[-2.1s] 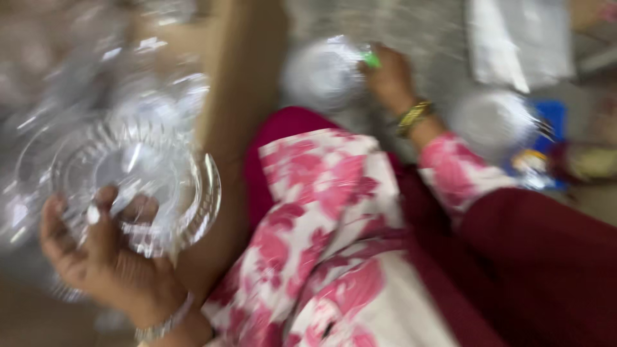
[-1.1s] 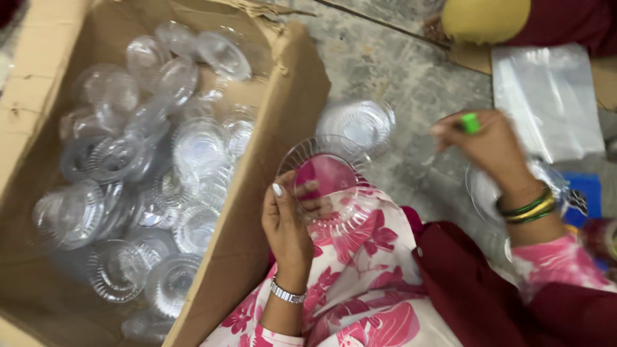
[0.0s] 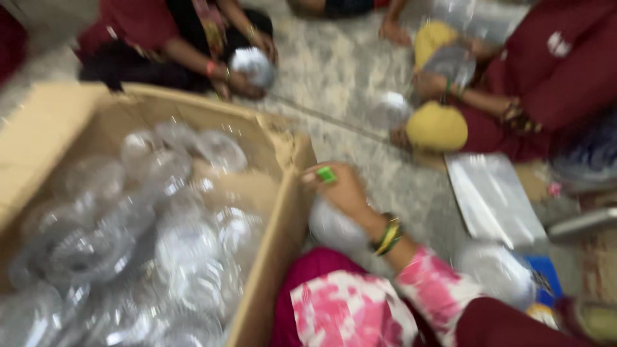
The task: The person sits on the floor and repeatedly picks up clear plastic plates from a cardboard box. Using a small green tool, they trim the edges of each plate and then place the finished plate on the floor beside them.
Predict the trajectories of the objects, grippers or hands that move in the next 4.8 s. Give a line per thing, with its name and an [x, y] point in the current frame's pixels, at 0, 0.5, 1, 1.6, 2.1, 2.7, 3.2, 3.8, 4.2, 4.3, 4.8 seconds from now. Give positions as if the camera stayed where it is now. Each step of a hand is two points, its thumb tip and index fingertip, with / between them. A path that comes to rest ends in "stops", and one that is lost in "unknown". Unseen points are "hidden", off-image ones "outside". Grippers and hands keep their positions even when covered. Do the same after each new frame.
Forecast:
small green trimming tool: [326, 175] [101, 274] [114, 239] [127, 220] [146, 193] [130, 221] [132, 214] [167, 161] [130, 212] [130, 218] [133, 205]
clear plastic plate: hidden outside outside outside outside outside [25, 319] outside [5, 337] [2, 337] outside
clear plastic plate: hidden hidden [41, 310] [65, 276] [73, 215] [62, 291] [74, 270] [118, 180] [72, 282] [64, 285] [75, 246]
right hand: [308, 183]/[305, 177] [84, 297]/[101, 283] [83, 273]/[100, 265] [94, 227]/[99, 231] [111, 188]/[113, 193] [105, 241]/[102, 234] [100, 226]/[106, 223] [140, 168]/[129, 164] [99, 237]/[112, 233] [98, 237]/[109, 234] [104, 222]/[104, 214]

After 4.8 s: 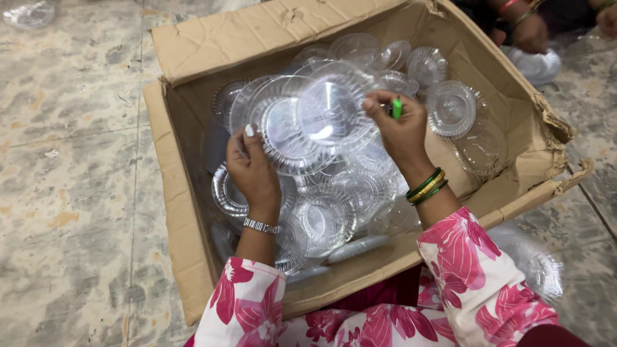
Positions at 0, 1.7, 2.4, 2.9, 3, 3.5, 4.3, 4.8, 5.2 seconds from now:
small green trimming tool: [396, 109] hidden [565, 337] [562, 298] [571, 288] [565, 281] [414, 139] [378, 146] [371, 153]
clear plastic plate: [287, 125] [267, 147] [326, 229] [326, 229] [326, 229] [326, 229] [326, 229] [326, 229] hidden
clear plastic plate: [337, 104] [585, 233] [539, 290] [536, 269] [533, 270] [517, 274] [542, 257] stops
clear plastic plate: hidden hidden hidden [258, 204] [258, 207] [251, 190] [342, 194] [333, 189] [340, 198]
left hand: [248, 129]/[256, 130] [231, 146]/[222, 142] [242, 194]/[239, 192] [231, 182]/[231, 181] [229, 180]/[231, 179] [228, 167]/[229, 168] [324, 158]/[326, 169] [321, 155]/[318, 167] [335, 158]/[327, 170]
right hand: [370, 104]/[370, 98] outside [549, 313]/[566, 317] [533, 279]/[572, 295] [537, 271]/[583, 277] [534, 273]/[557, 295] [426, 135]/[403, 140] [357, 158]/[350, 153] [362, 157]/[354, 159]

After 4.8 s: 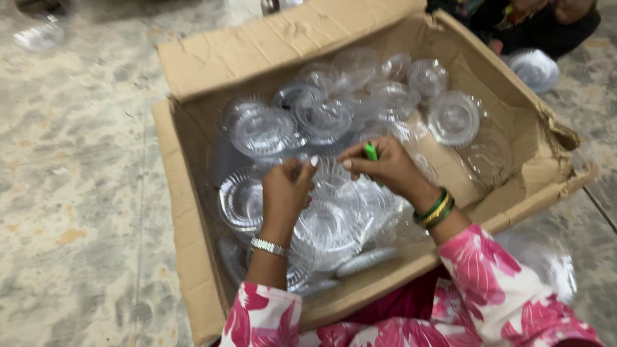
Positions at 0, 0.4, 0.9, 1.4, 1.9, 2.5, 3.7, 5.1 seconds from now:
small green trimming tool: [371, 152] [365, 160] [357, 178] [359, 182] [357, 183] [356, 174] [353, 178] outside
clear plastic plate: [326, 198] [335, 208] [335, 220] [336, 225] [334, 222] [327, 218] [329, 213] [599, 219]
left hand: [314, 163]/[311, 176] [328, 166]/[320, 179] [335, 169]/[327, 184] [337, 172]/[326, 191] [336, 173]/[327, 189] [324, 165]/[320, 181] [321, 164]/[316, 182] [294, 227]/[274, 228]
right hand: [349, 165]/[343, 160] [355, 164]/[347, 166] [355, 163]/[355, 186] [356, 170]/[357, 192] [354, 170]/[355, 192] [359, 161]/[357, 185] [356, 165]/[353, 186] outside

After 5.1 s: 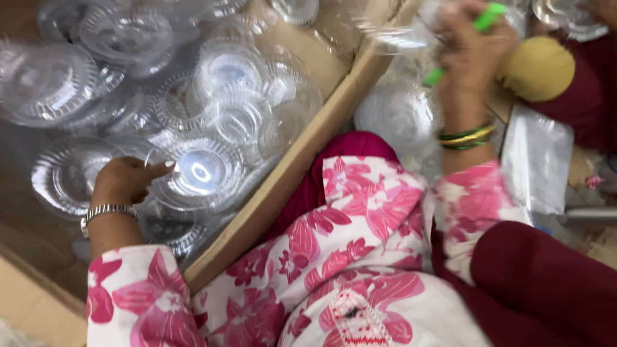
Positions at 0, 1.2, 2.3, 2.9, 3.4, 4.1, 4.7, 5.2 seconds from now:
small green trimming tool: [465, 43] hidden [177, 10] [184, 29] [477, 69] [444, 53] [221, 35] [248, 46]
clear plastic plate: [400, 17] [392, 97] [392, 97] [392, 97] [392, 97] hidden hidden hidden
clear plastic plate: hidden [173, 109] [119, 65] [93, 55] [445, 17] [398, 97] stops
left hand: [169, 166]/[148, 177] [134, 100]/[128, 97] [61, 62]/[63, 70] [18, 78]/[42, 80] [170, 171]/[139, 178] [177, 170]/[148, 155] [108, 79]/[108, 84] [112, 77]/[111, 83]
right hand: [447, 17]/[454, 19] [398, 67]/[403, 76] [136, 5]/[137, 11] [146, 31]/[144, 32] [473, 37]/[472, 39] [418, 52]/[416, 52] [199, 58]/[202, 54] [211, 34]/[217, 41]

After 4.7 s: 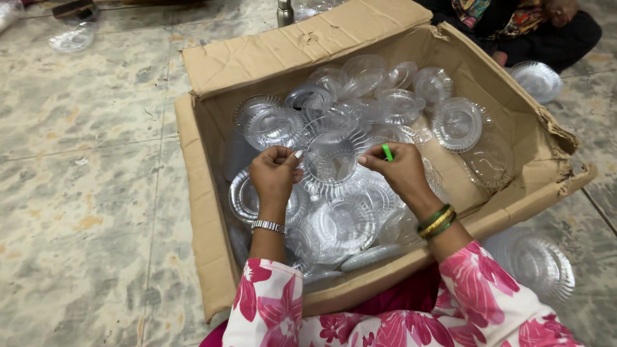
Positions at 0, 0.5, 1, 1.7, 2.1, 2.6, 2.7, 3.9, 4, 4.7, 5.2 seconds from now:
small green trimming tool: [388, 152] [408, 170] [412, 168] [387, 171] [367, 186] [360, 187] [359, 187] [391, 176] [393, 176] outside [582, 320]
clear plastic plate: [331, 157] [343, 157] [345, 161] [342, 219] [338, 228] [332, 228] [332, 228] [329, 171] [326, 168] [612, 232] [528, 276]
left hand: [297, 152]/[295, 154] [304, 154]/[300, 157] [307, 166]/[309, 133] [340, 176]/[339, 184] [344, 187]/[341, 194] [337, 184]/[337, 189] [336, 183]/[337, 189] [293, 146]/[298, 150] [293, 145]/[299, 149] [285, 213]/[259, 197] [255, 189]/[253, 189]
right hand: [363, 161]/[365, 159] [385, 152]/[385, 157] [389, 151]/[386, 150] [385, 149]/[370, 172] [364, 174]/[365, 194] [359, 176]/[359, 196] [359, 175]/[358, 196] [378, 159]/[375, 170] [372, 165]/[373, 167] outside [566, 311]/[571, 320]

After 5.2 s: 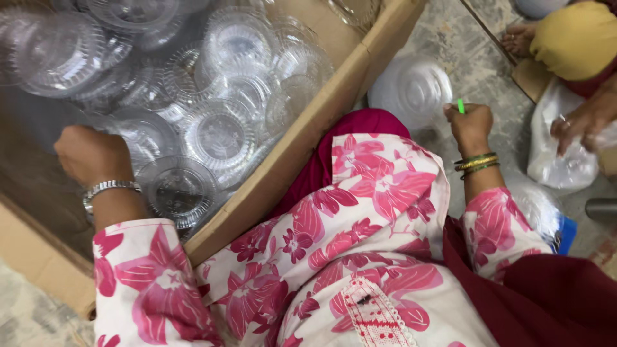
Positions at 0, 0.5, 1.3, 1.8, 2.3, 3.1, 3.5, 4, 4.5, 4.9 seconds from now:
small green trimming tool: [461, 107] outside outside outside [529, 57] [414, 38] outside outside outside [199, 39]
clear plastic plate: hidden outside outside [188, 15] [464, 40] [425, 76] stops
clear plastic plate: hidden hidden hidden hidden hidden [116, 130] [143, 9] [156, 5] [189, 68] [207, 111]
left hand: [97, 133]/[94, 133] [173, 59]/[176, 35] [113, 29]/[137, 25] [96, 40]/[122, 40] [161, 150]/[112, 149] [103, 88]/[111, 103] [150, 68]/[165, 40] [88, 30]/[112, 19] [115, 33]/[148, 40] [151, 48]/[178, 70]
right hand: [449, 105]/[454, 111] outside outside outside [507, 50]/[519, 35] [392, 12]/[385, 25] outside outside outside [181, 16]/[204, 50]

